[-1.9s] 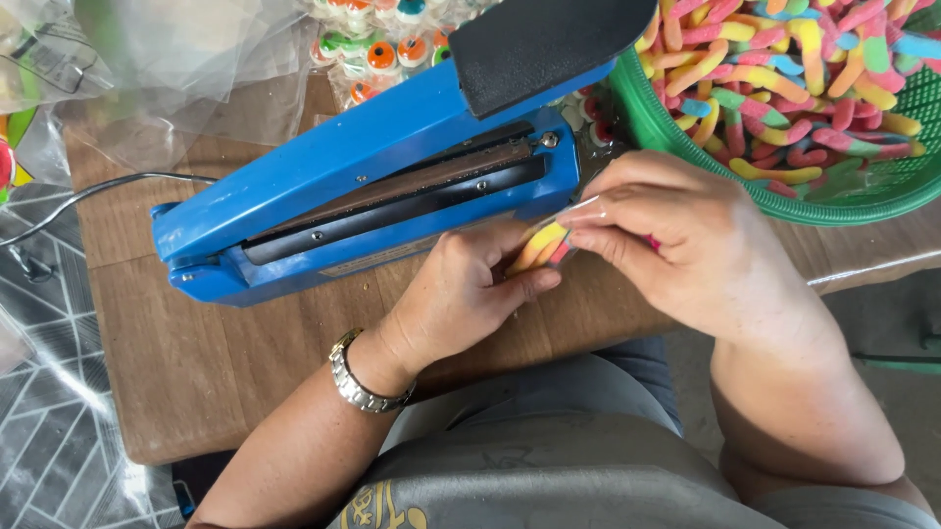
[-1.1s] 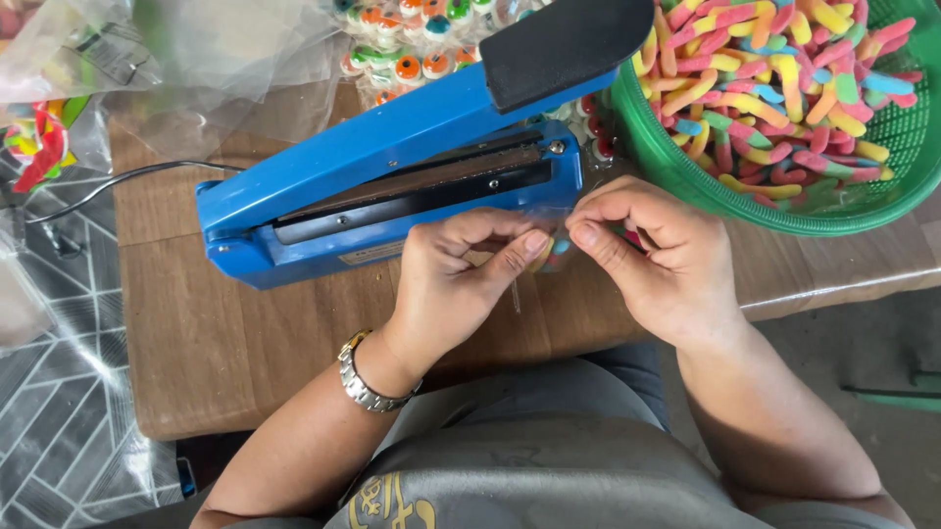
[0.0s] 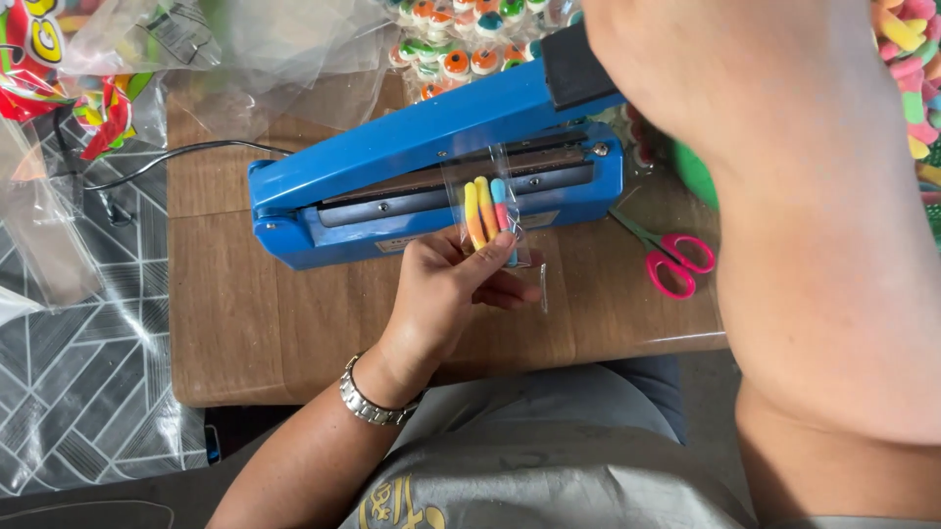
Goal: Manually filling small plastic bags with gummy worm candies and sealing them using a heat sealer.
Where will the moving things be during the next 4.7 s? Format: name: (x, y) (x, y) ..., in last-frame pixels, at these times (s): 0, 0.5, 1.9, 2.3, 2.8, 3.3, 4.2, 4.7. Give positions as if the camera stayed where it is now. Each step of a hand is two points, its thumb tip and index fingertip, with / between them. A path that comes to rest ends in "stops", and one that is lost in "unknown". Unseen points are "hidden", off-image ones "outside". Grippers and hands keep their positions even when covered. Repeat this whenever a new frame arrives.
blue heat sealer with hinged arm: (459, 148) (447, 166) (446, 174) (444, 174) (443, 168) (457, 128) stops
small clear packet of gummy worms: (488, 210) (491, 214) (492, 229) (491, 231) (493, 224) stops
left hand: (514, 231)/(518, 247) (512, 234)/(522, 246) (516, 260)/(526, 282) (521, 267)/(529, 286) (515, 262)/(520, 276) (513, 264)/(515, 275) (501, 263)/(518, 277) (507, 256)/(517, 272)

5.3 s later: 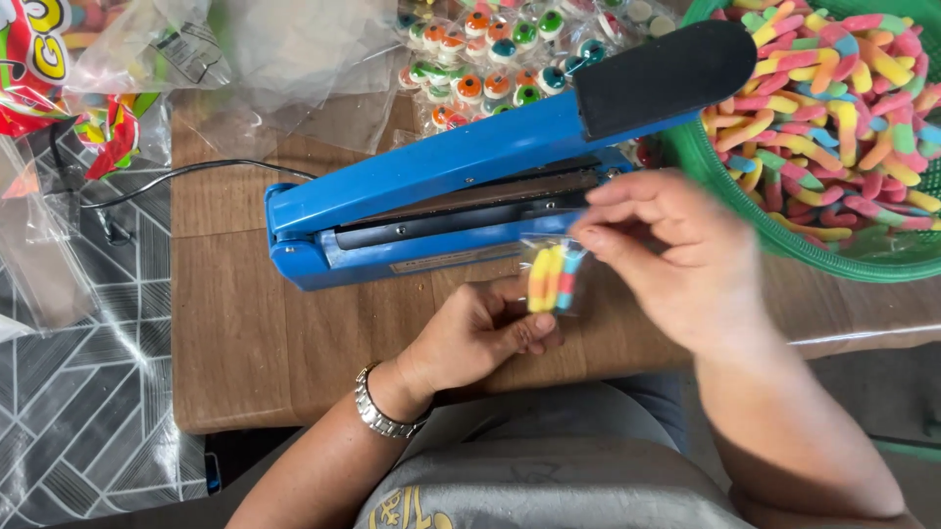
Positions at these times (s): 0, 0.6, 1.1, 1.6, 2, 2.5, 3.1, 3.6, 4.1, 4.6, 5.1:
small clear packet of gummy worms: (553, 276) outside stops
stack of narrow clear plastic bags: (41, 242) (41, 242) (41, 242) (41, 242) (24, 210) (19, 184) outside outside (258, 266) (237, 271) (249, 264)
left hand: (552, 326)/(565, 305) (550, 338)/(569, 330) (486, 372)/(517, 370) (2, 250)/outside (69, 251)/outside (70, 237)/(23, 232) outside outside (245, 318)/(206, 300) (187, 327)/(200, 347) (407, 333)/(347, 301)
right hand: (587, 235)/(596, 199) (753, 47)/(808, 13) (654, 299)/(648, 276) (670, 322)/(663, 306) (647, 336)/(643, 323) (647, 341)/(641, 320) (648, 338)/(644, 320) (661, 344)/(653, 321) (654, 342)/(644, 317) (590, 377)/(573, 341) (547, 320)/(565, 329)

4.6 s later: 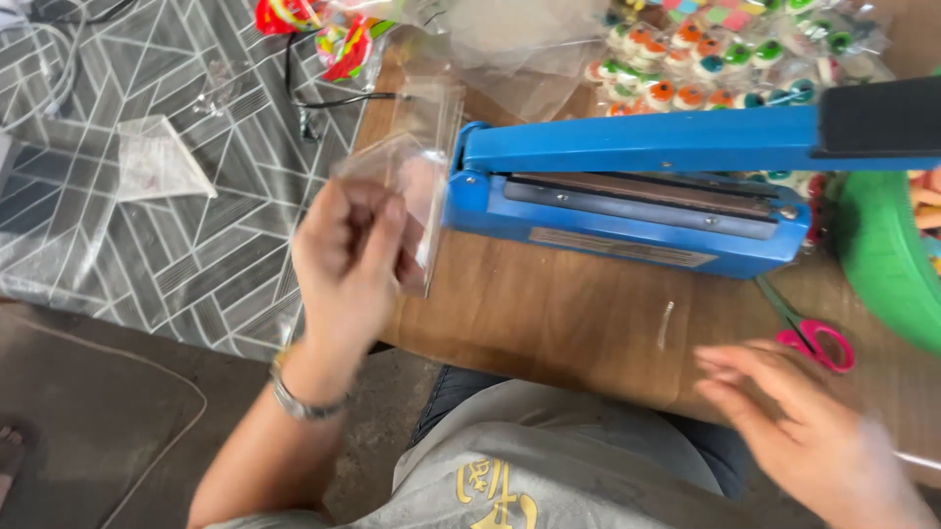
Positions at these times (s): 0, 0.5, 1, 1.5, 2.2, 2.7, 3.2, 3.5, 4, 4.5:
stack of narrow clear plastic bags: (419, 184) (447, 177) stops
single clear plastic bag: hidden (624, 274) (751, 358) (732, 332) (708, 317) (736, 306) (755, 305) (752, 302) (733, 329) (726, 309)
small bunch of gummy worms: hidden hidden hidden hidden hidden outside (843, 295) (808, 289) outside outside
left hand: (398, 205)/(396, 227) (578, 273)/(540, 225) (715, 390)/(732, 336) (770, 298)/(745, 337) (755, 271)/(751, 277) (778, 279)/(737, 303) (771, 284)/(795, 288) (773, 287)/(787, 297) (768, 299)/(777, 310) (759, 285)/(758, 282)
right hand: (704, 393)/(698, 352) (684, 321)/(699, 336) (752, 343)/(784, 360) (815, 275)/(812, 296) outside outside (807, 308)/(846, 285) (805, 297)/(832, 286) outside outside

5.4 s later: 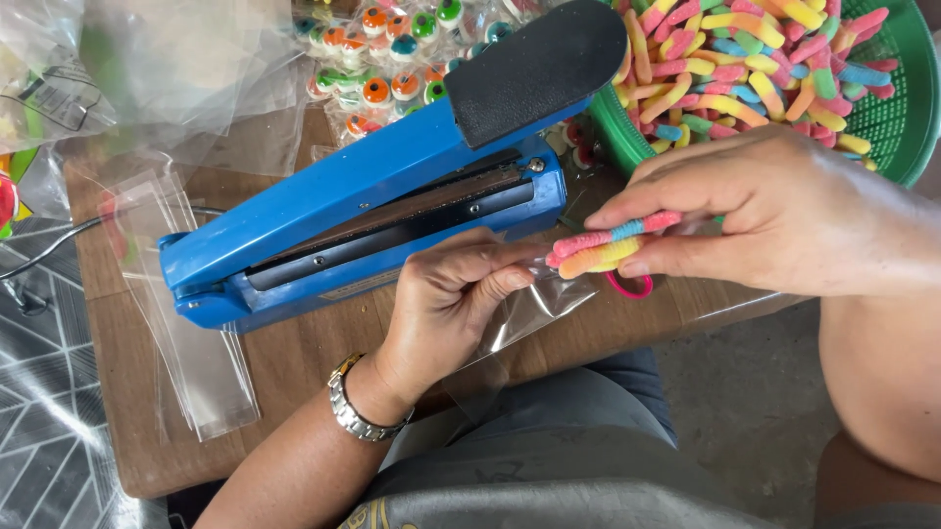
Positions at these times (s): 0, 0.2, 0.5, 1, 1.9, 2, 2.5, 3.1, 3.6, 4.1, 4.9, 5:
single clear plastic bag: (522, 316) (516, 310) (517, 314) (518, 296) (520, 304) (519, 302) (513, 304) (513, 304) (526, 298) (514, 288) (540, 288) (530, 286)
small bunch of gummy worms: (606, 245) (612, 236) (604, 245) (623, 215) (580, 238) (581, 233) (585, 232) (567, 238) (547, 249) (532, 258) (541, 279) (530, 269)
left hand: (527, 276)/(547, 243) (518, 267)/(538, 236) (528, 277)/(539, 238) (509, 257)/(517, 260) (523, 267)/(534, 252) (518, 266)/(530, 248) (517, 258)/(527, 249) (531, 268)/(537, 240) (529, 263)/(510, 259) (521, 254)/(501, 258) (568, 316)/(557, 300) (561, 302)/(556, 292)
right hand: (636, 266)/(589, 219) (638, 265)/(592, 220) (627, 267)/(579, 234) (649, 243)/(606, 192) (588, 248)/(558, 232) (583, 241)/(558, 225) (579, 257)/(567, 215) (580, 245)/(545, 212) (559, 231)/(524, 210) (532, 238)/(517, 223) (532, 263)/(535, 249) (526, 265)/(529, 248)

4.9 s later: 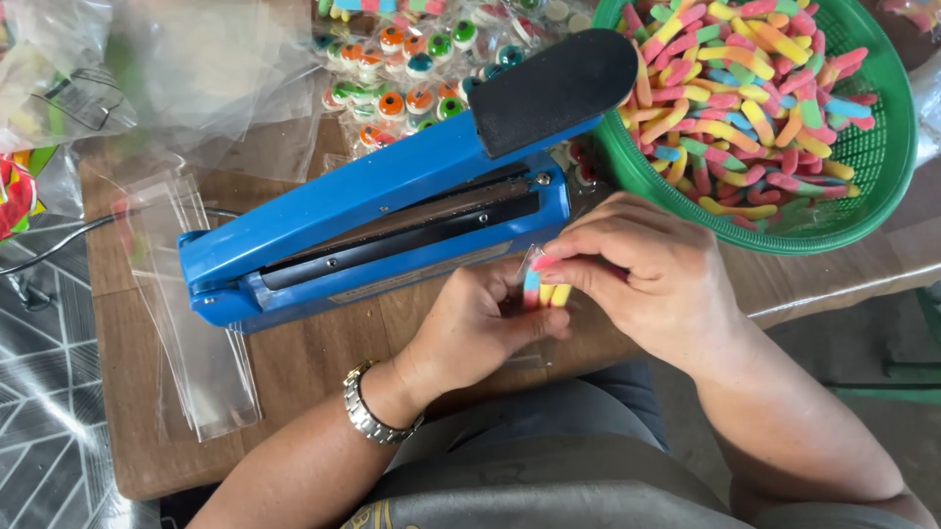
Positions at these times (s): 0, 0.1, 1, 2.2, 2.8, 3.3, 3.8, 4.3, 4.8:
blue heat sealer with hinged arm: (397, 173) (397, 173) (397, 173) (397, 173) (389, 193) (384, 205) stops
single clear plastic bag: (544, 294) (535, 291) (589, 284) (528, 351) (416, 270) stops
small bunch of gummy worms: (545, 285) (535, 275) (575, 287) (526, 365) (414, 269) stops
left hand: (569, 322)/(559, 307) (563, 309)/(558, 298) (551, 314)/(569, 275) (540, 390)/(535, 382) (431, 281)/(443, 294) (433, 279)/(445, 282) (430, 278)/(445, 283) (439, 296)/(451, 307) (442, 305)/(454, 306)
right hand: (538, 268)/(541, 255) (532, 270)/(536, 254) (667, 270)/(661, 265) (519, 313)/(525, 285) unknown

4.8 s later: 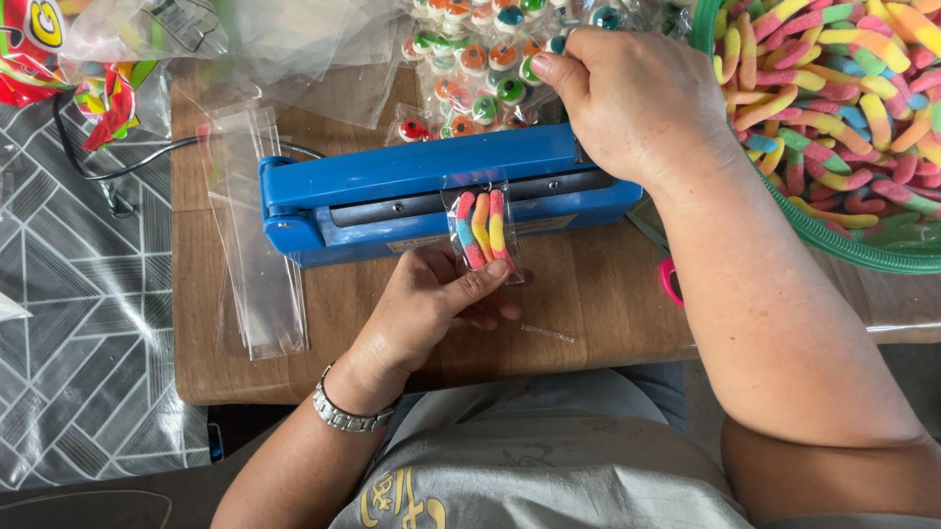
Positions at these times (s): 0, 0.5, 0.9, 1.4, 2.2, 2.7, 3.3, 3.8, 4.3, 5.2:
blue heat sealer with hinged arm: (456, 166) (455, 166) (454, 169) (454, 170) (464, 147) (482, 130) (482, 130) (482, 130) (482, 130) (472, 150)
small bunch of gummy worms: (482, 229) (480, 229) (480, 228) (480, 227) (480, 225) (480, 224) (470, 228) (479, 222) (480, 202) (488, 240)
left hand: (506, 264)/(514, 268) (506, 264)/(518, 271) (505, 263)/(518, 265) (503, 263)/(519, 261) (501, 255)/(507, 266) (500, 255)/(511, 263) (494, 259)/(506, 269) (495, 251)/(510, 264) (491, 215)/(497, 191) (500, 259)/(505, 252)
right hand: (542, 59)/(583, 92) (543, 62)/(580, 89) (545, 64)/(582, 93) (545, 67)/(578, 90) outside/(627, 29) (527, 237)/(533, 164) (455, 284)/(434, 180) (552, 251)/(537, 160) (551, 212)/(559, 168) unknown

